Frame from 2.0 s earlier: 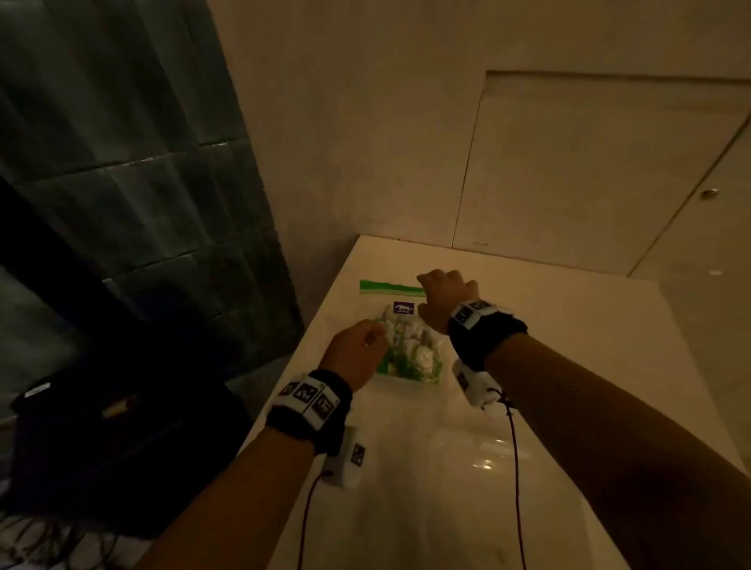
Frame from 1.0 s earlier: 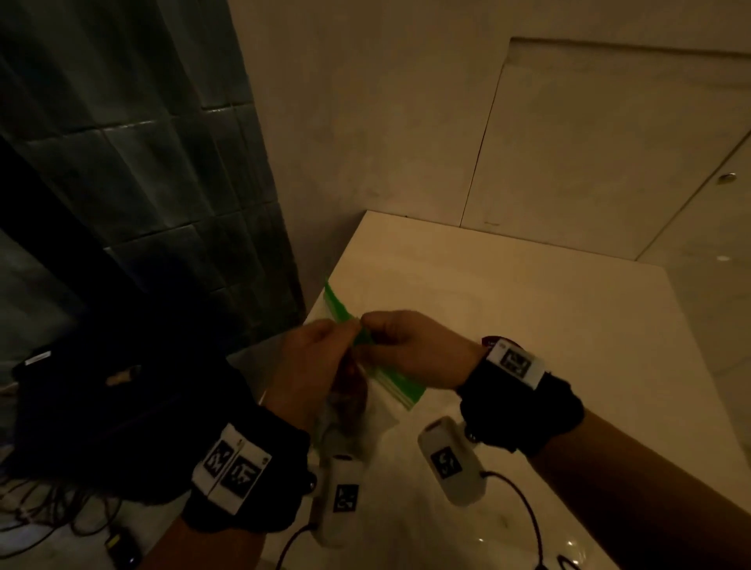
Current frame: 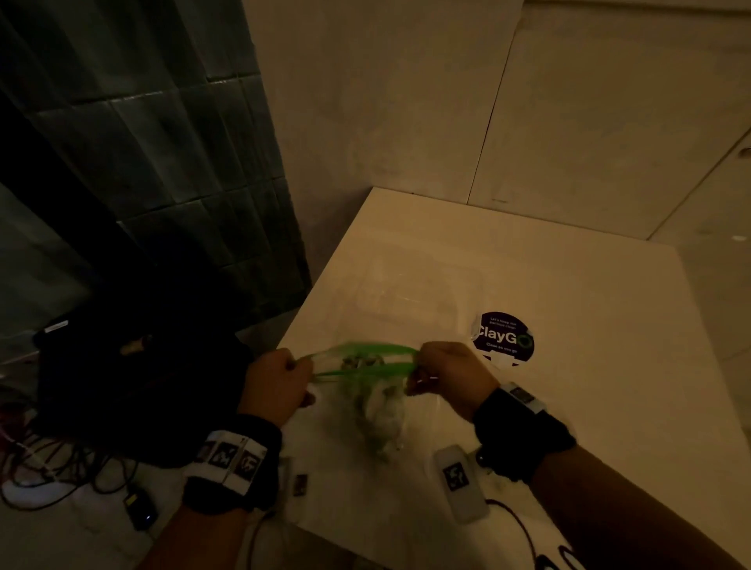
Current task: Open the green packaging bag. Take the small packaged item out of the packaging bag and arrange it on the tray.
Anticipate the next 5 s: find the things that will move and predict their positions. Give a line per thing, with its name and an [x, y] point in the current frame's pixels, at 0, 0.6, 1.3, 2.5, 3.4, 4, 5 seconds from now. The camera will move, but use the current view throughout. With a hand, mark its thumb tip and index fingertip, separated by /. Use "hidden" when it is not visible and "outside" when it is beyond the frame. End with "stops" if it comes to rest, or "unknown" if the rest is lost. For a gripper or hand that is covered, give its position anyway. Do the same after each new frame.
clear zip bag with green seal: [371, 391] [356, 390] [358, 383] [375, 388] [381, 382] [381, 396] [394, 402]
left hand: [310, 362]/[305, 381] [334, 371]/[328, 374] [314, 355]/[333, 355] [332, 372]/[335, 372] [350, 365]/[354, 377] [352, 363]/[372, 373] [364, 391]/[379, 375]
right hand: [410, 363]/[409, 379] [379, 334]/[380, 347] [380, 365]/[375, 371] [406, 370]/[402, 378] [419, 379]/[413, 374] [411, 387]/[406, 393] [407, 363]/[402, 361]

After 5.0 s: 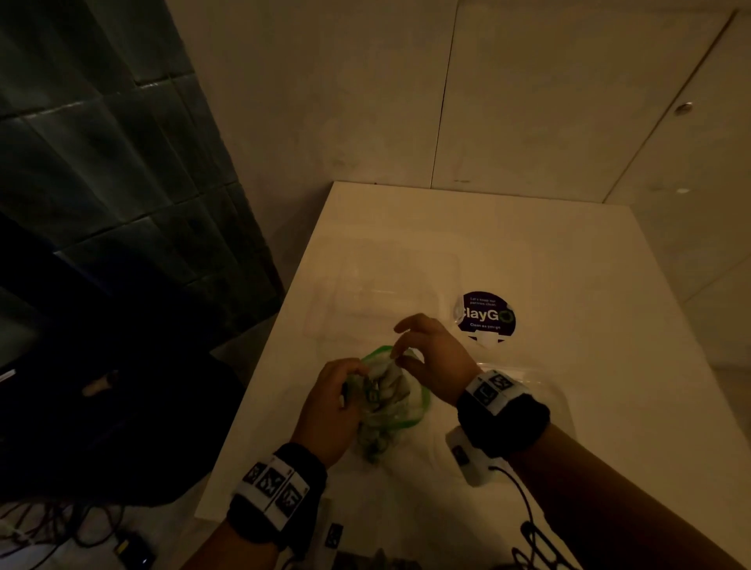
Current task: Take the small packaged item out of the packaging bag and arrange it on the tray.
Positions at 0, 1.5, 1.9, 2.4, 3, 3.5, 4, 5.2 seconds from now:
clear zip bag with green seal: [390, 400] [447, 398] [435, 401] [429, 405] [404, 406] [400, 395] stops
tea bag with green tag: hidden [581, 386] [574, 386] [574, 386] [574, 386] hidden hidden [553, 365]
tea bag with green tag: hidden hidden hidden hidden hidden [501, 392] [560, 400] [557, 386]
left hand: [357, 394]/[370, 375] [493, 435]/[489, 426] [454, 430]/[450, 424] [403, 411]/[401, 410] [390, 405]/[393, 390] [493, 393]/[510, 375] [524, 398]/[522, 402] [560, 396]/[542, 382]
right hand: [397, 358]/[392, 357] [571, 373]/[568, 374] [566, 370]/[556, 370] [531, 361]/[523, 341] [425, 399]/[410, 400] [506, 376]/[489, 378] [568, 385]/[563, 379] [563, 370]/[563, 371]

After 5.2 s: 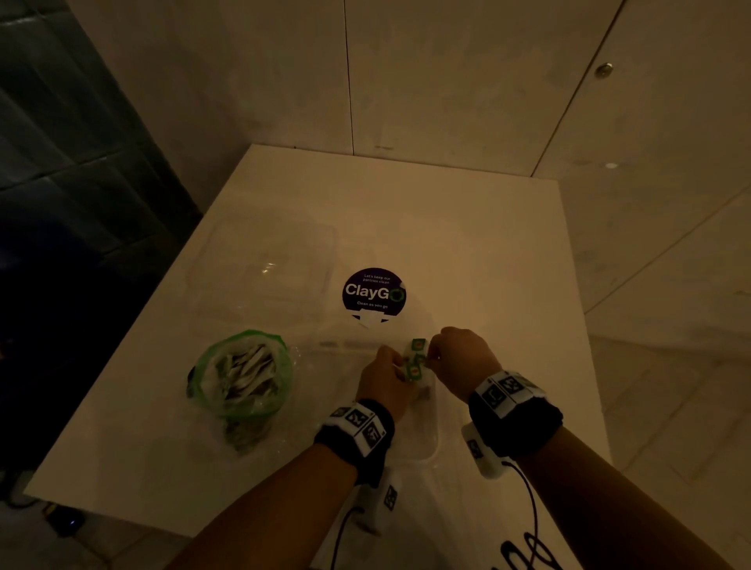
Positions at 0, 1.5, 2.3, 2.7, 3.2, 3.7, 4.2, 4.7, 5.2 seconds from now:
clear zip bag with green seal: [242, 384] [242, 384] [266, 380] [236, 395] [251, 390] [238, 384] stops
tea bag with green tag: hidden hidden hidden hidden [240, 377] [256, 337] [351, 379] [383, 378] [433, 394]
tea bag with green tag: hidden hidden hidden hidden hidden [190, 346] [326, 371] [352, 374] [362, 390]
left hand: [419, 380]/[404, 365] [401, 379]/[412, 374] [258, 358]/[257, 361] [236, 382]/[225, 367] [224, 380]/[233, 364] [190, 331]/[183, 314] [332, 364]/[338, 362] [355, 360]/[361, 360] [367, 373]/[370, 375]
right hand: [427, 354]/[433, 354] [409, 384]/[434, 356] [337, 360]/[342, 347] [236, 383]/[225, 364] [246, 361]/[243, 357] [274, 336]/[269, 337] [348, 363]/[340, 351] [387, 379]/[390, 373] [438, 379]/[441, 381]

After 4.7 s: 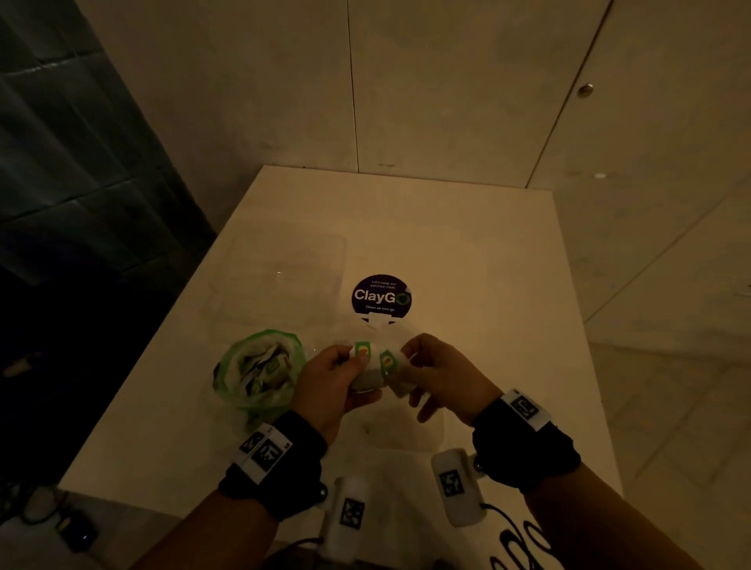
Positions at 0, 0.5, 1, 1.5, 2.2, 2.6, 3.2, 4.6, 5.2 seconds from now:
tea bag with green tag: [393, 368] [440, 386] [426, 377] [422, 366] stops
tea bag with green tag: hidden [393, 379] [400, 383] [413, 360] [430, 386] [433, 404] hidden hidden hidden
tea bag with green tag: [364, 364] [374, 379] [380, 383] [386, 386] [385, 393] [400, 400] [428, 401] hidden hidden
tea bag with green tag: hidden hidden hidden hidden hidden [381, 379] [375, 380] [426, 413] [426, 387]
left hand: [366, 351]/[372, 352] [378, 364]/[381, 366] [385, 368]/[388, 368] [388, 371]/[392, 357] [383, 380]/[390, 382] [388, 384]/[393, 365] [379, 389]/[384, 384] [365, 394]/[368, 395] [239, 383]/[249, 364]
right hand: [396, 367]/[399, 363] [443, 372]/[446, 375] [431, 359]/[438, 352] [432, 360]/[430, 365] [428, 358]/[427, 356] [407, 383]/[409, 383] [431, 383]/[432, 383] [429, 398]/[431, 389] [279, 364]/[270, 350]

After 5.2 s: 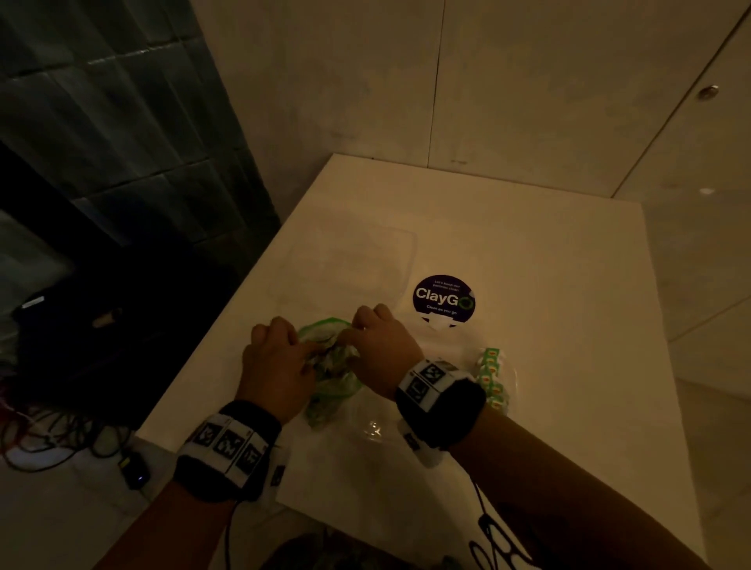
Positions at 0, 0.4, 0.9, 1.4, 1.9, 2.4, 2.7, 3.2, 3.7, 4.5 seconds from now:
clear zip bag with green seal: [327, 369] [340, 364] [342, 372] [330, 362] [330, 362] [330, 362] [330, 362] [330, 362] [330, 362] [314, 376]
tea bag with green tag: hidden [394, 339] [492, 429] [489, 434] [490, 430] [488, 436] [487, 440] [488, 439] [488, 435] [489, 427]
tea bag with green tag: hidden hidden hidden [426, 393] [454, 408] hidden hidden hidden hidden hidden
left hand: [307, 367]/[318, 350] [316, 389]/[329, 371] [355, 342]/[353, 339] [427, 388]/[419, 390] [451, 401]/[448, 402] [453, 394]/[460, 370] [466, 409]/[463, 395] [466, 409]/[475, 365] [374, 341]/[384, 337] [318, 365]/[315, 358]
right hand: [348, 354]/[339, 340] [406, 331]/[410, 338] [501, 429]/[492, 428] [483, 440]/[486, 429] [491, 420]/[492, 393] [489, 443]/[487, 441] [492, 443]/[490, 448] [491, 437]/[493, 426] [443, 367]/[439, 361] [309, 365]/[312, 348]

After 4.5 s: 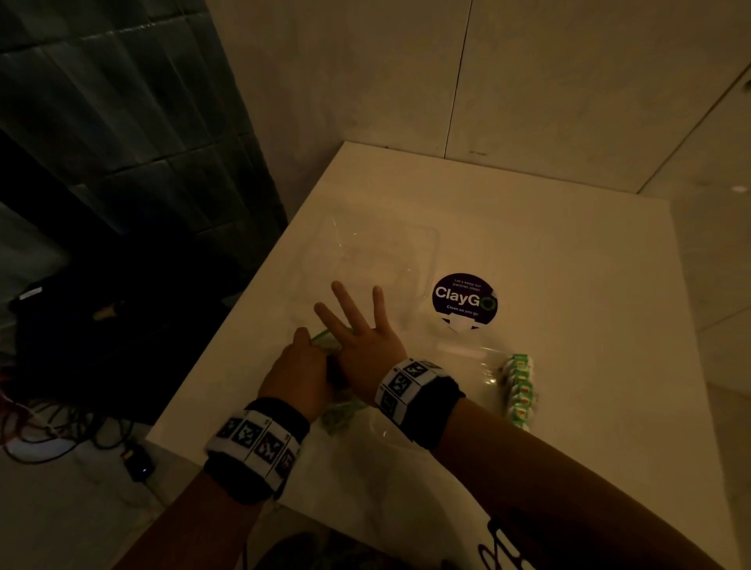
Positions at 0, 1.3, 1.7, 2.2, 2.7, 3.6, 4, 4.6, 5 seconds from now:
clear zip bag with green seal: [334, 382] [350, 370] stops
tea bag with green tag: hidden [456, 336] [531, 376] [540, 360] [502, 367] stops
tea bag with green tag: hidden [424, 358] [444, 370] [433, 388] [457, 390] [478, 396] [490, 383] [490, 382] [497, 380]
tea bag with green tag: hidden hidden hidden hidden hidden hidden [453, 402] [451, 392] [464, 386]
left hand: [338, 370]/[333, 362] [428, 345]/[437, 348] [449, 366]/[445, 357] [434, 378]/[441, 379] [445, 386]/[446, 383] [461, 393]/[461, 385] [460, 372]/[476, 381] [445, 403]/[458, 387] [467, 389]/[470, 387]
right hand: [330, 372]/[331, 352] [443, 343]/[446, 331] [496, 338]/[473, 344] [529, 344]/[531, 337] [503, 353]/[498, 354] [505, 338]/[502, 338] [483, 392]/[467, 371] [496, 372]/[493, 369] [519, 355]/[510, 354]

